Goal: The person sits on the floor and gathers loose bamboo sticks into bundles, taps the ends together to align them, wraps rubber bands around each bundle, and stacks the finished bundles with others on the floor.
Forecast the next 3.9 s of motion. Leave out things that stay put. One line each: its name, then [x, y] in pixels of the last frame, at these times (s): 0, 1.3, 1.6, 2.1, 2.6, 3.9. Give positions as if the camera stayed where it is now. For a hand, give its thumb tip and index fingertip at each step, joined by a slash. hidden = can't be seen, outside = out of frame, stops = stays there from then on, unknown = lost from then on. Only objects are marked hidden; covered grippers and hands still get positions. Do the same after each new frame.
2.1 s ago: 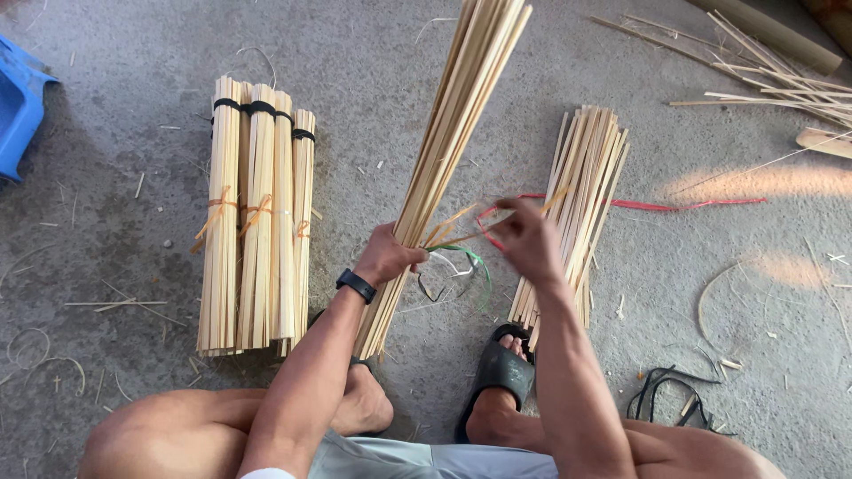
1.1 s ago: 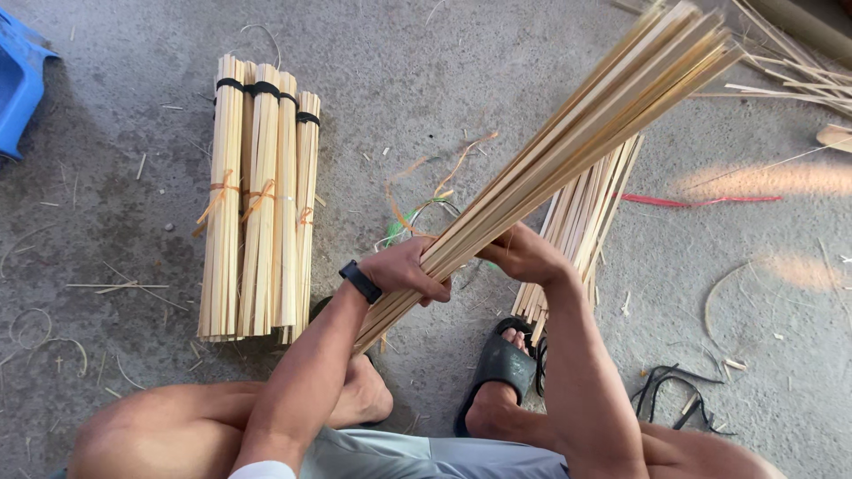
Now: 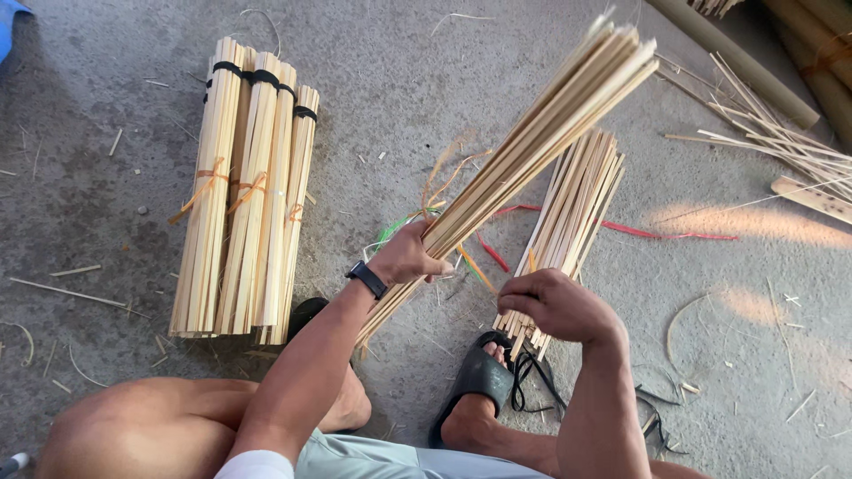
bundle of bamboo sticks: [477, 206] [453, 229] [441, 258] [438, 272] [424, 283] [409, 277]
orange tying string: [469, 259] [423, 249] [425, 261] [438, 262] [404, 272] [404, 290]
left hand: [451, 272]/[448, 236] [419, 279]/[419, 261] [425, 291]/[427, 264] [425, 285]/[412, 272] [407, 299]/[395, 293] [402, 283]/[406, 280]
right hand: [499, 302]/[495, 305] [430, 278]/[428, 278] [433, 268]/[441, 252] [431, 274]/[427, 288] [407, 291]/[410, 307] [421, 279]/[417, 274]

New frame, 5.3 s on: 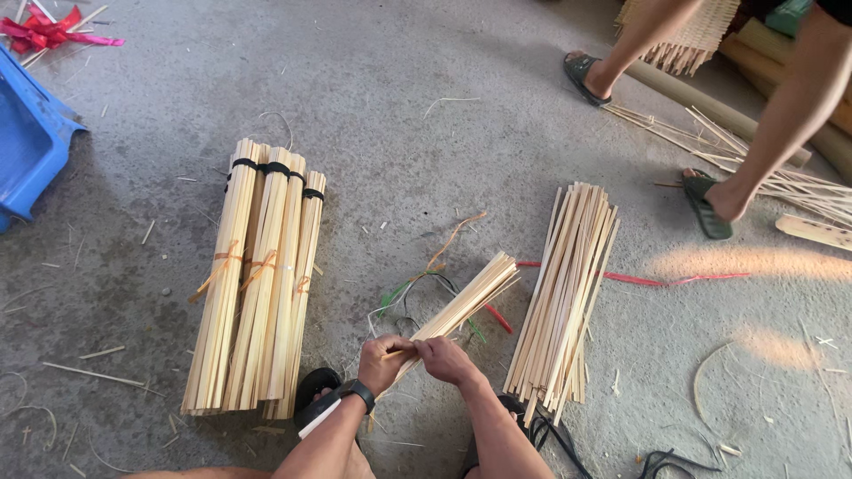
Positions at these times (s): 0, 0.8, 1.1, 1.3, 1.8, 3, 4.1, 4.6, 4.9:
bundle of bamboo sticks: [415, 346] [404, 352] [403, 354] [405, 347] [408, 347] [399, 344] [408, 355] [407, 358] [402, 363]
left hand: [416, 348]/[414, 343] [371, 315]/[378, 312] [376, 320]/[385, 317] [402, 342]/[413, 336] [401, 338]/[402, 334] [399, 341]/[398, 339] [399, 354]/[397, 348] [390, 358]/[389, 353] [388, 358]/[379, 345]
right hand: [417, 341]/[420, 352] [407, 340]/[409, 355] [399, 351]/[404, 356] [392, 349]/[397, 352] [414, 343]/[412, 335] [412, 349]/[413, 348] [407, 360]/[402, 353] [408, 367]/[410, 366] [411, 367]/[416, 366]

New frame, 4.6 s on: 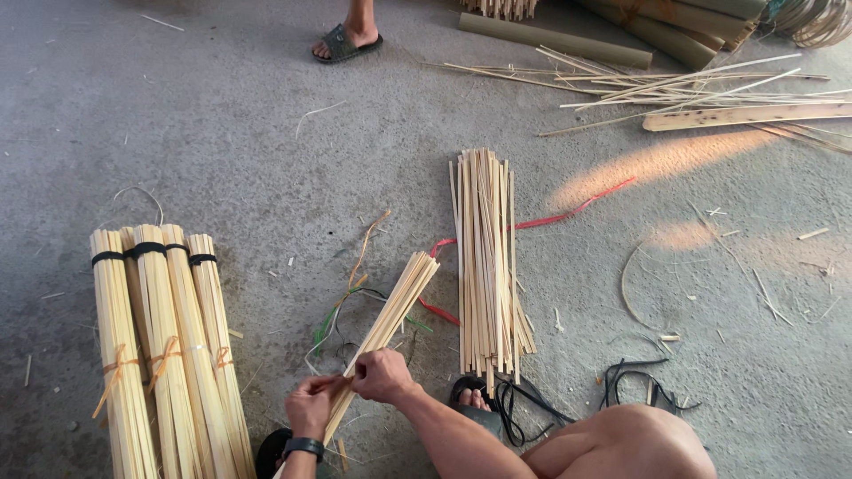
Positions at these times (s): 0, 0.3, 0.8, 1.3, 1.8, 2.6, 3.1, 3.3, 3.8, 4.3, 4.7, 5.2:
bundle of bamboo sticks: [357, 370] [353, 377] [372, 316] [238, 251] [210, 246] [236, 274] [300, 289] [279, 326] [223, 370] [244, 378] [239, 380] [237, 390]
orange tying string: [349, 379] [350, 380] [346, 342] [226, 307] hidden hidden [229, 331] [233, 347] [202, 382] [224, 391] [216, 396] [218, 401]
black rubber strip: [523, 406] [523, 406] [523, 406] [523, 406] [523, 406] [523, 406] [513, 414] [513, 407] [521, 338] [459, 236] [361, 306] [352, 281]
left hand: [341, 377]/[339, 373] [337, 378]/[326, 369] [349, 383]/[347, 356] [289, 290]/[271, 269] [259, 240]/[233, 217] [286, 244]/[267, 242] [410, 272]/[383, 240] [404, 290]/[391, 269] [347, 301]/[345, 288] [351, 310]/[343, 300] [343, 309]/[327, 271] [350, 315]/[335, 271]
right hand: [359, 378]/[362, 377] [362, 377]/[367, 374] [403, 237]/[403, 238] [139, 263]/[126, 216] [134, 249]/[141, 212] [292, 280]/[291, 209] [507, 397]/[519, 399] [505, 395]/[512, 397] [536, 327]/[537, 327] [481, 214]/[469, 218] [385, 293]/[374, 301] [369, 263]/[354, 269]

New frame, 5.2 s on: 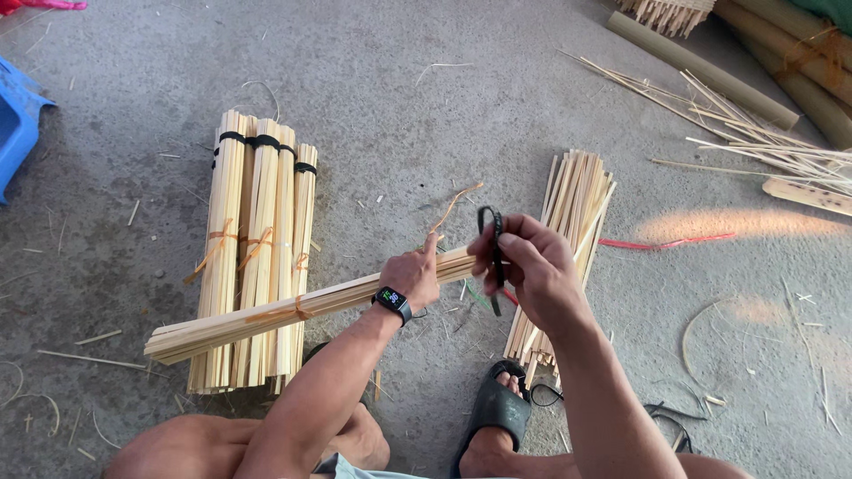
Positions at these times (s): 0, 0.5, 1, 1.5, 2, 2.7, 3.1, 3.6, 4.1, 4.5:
bundle of bamboo sticks: [313, 305] [314, 304] [311, 304] [307, 303] [327, 336] [322, 324] [322, 323] [342, 344] [325, 315] [321, 315]
orange tying string: [296, 309] [293, 310] [287, 310] [280, 309] [287, 334] [284, 333] [296, 336] [312, 349] [296, 328] [290, 328]
black rubber strip: [494, 246] [459, 279] [463, 305] [465, 315] [470, 320] [457, 308] [446, 270] [476, 318] [456, 272] [456, 291]
left hand: [429, 274]/[430, 229] [428, 275]/[423, 234] [429, 278]/[435, 227] [424, 273]/[432, 236] [443, 355]/[461, 329] [441, 325]/[448, 300] [438, 278]/[436, 256] [484, 347]/[454, 329] [456, 271]/[446, 237] [452, 283]/[429, 242]
right hand: [508, 235]/[491, 235] [488, 310]/[476, 318] [507, 360]/[495, 367] [507, 392]/[505, 402] [483, 255]/[486, 267] [470, 285]/[466, 285] [469, 325]/[470, 328] [465, 284]/[470, 290] [497, 323]/[495, 314] [534, 401]/[546, 417]

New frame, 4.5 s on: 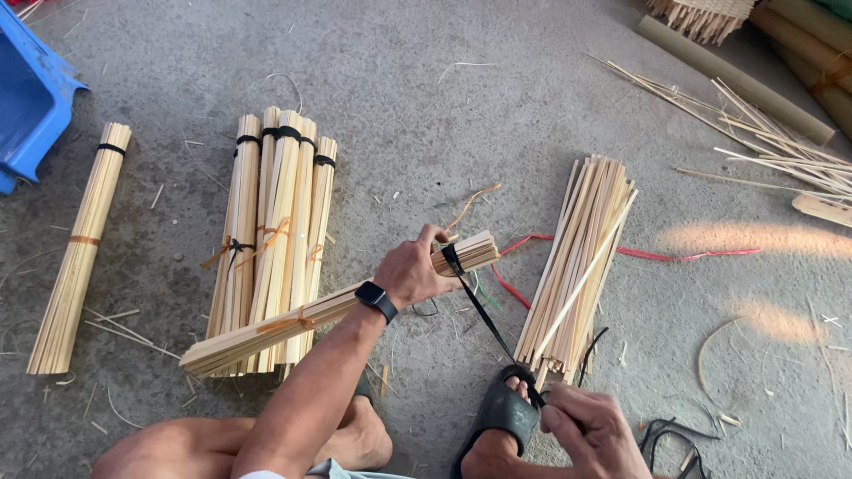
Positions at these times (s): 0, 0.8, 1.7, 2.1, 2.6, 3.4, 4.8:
bundle of bamboo sticks: [333, 309] [323, 306] [367, 333] [360, 334] [357, 331] [362, 324] [401, 185]
orange tying string: [301, 319] [300, 311] [333, 338] [328, 337] [330, 334] [329, 321] [379, 219]
black rubber strip: [469, 293] [455, 311] [489, 305] [482, 292] [486, 293] [493, 299] [414, 173]
left hand: [465, 285]/[444, 242] [452, 282]/[447, 256] [495, 321]/[490, 288] [487, 307]/[478, 277] [485, 310]/[479, 278] [471, 324]/[472, 283] [405, 227]/[405, 213]
right hand: [543, 410]/[555, 427] [503, 437]/[523, 450] [510, 323]/[508, 322] [485, 318]/[490, 320] [491, 313]/[500, 317] [456, 310]/[449, 300] [360, 173]/[370, 158]

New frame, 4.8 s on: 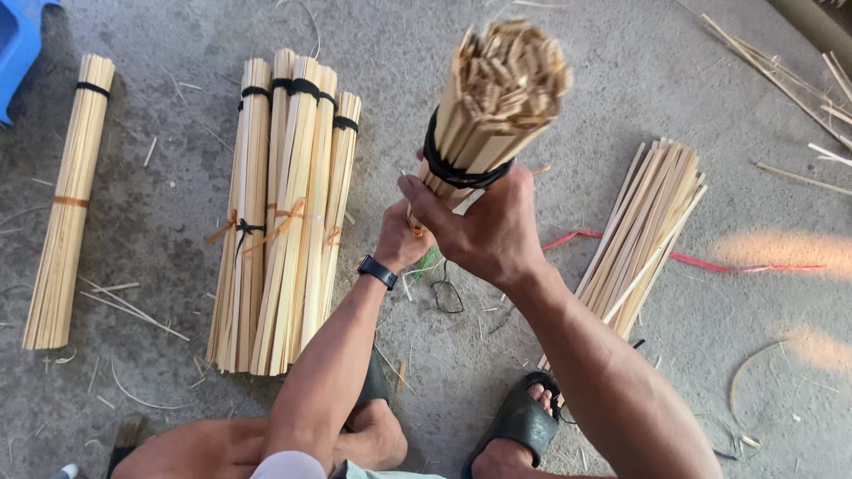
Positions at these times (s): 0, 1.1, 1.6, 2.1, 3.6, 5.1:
bundle of bamboo sticks: [446, 186] [394, 157] [418, 168] [433, 190] [278, 92] [266, 221]
orange tying string: [415, 226] [392, 149] [416, 165] [397, 225] [277, 91] [263, 217]
black rubber strip: [463, 173] hidden hidden [489, 135] hidden [289, 83]
pile of loose bamboo sticks: [632, 246] [632, 246] [632, 246] [632, 246] [632, 246] [608, 269]
left hand: [438, 220]/[439, 203] [428, 205]/[412, 193] [439, 231]/[431, 197] [436, 219]/[428, 197] [299, 159]/[276, 137] [342, 240]/[297, 204]
right hand: [407, 197]/[421, 175] [483, 306]/[479, 305] [488, 301]/[503, 239] [382, 211]/[405, 175] [553, 227]/[555, 220] [566, 296]/[622, 311]

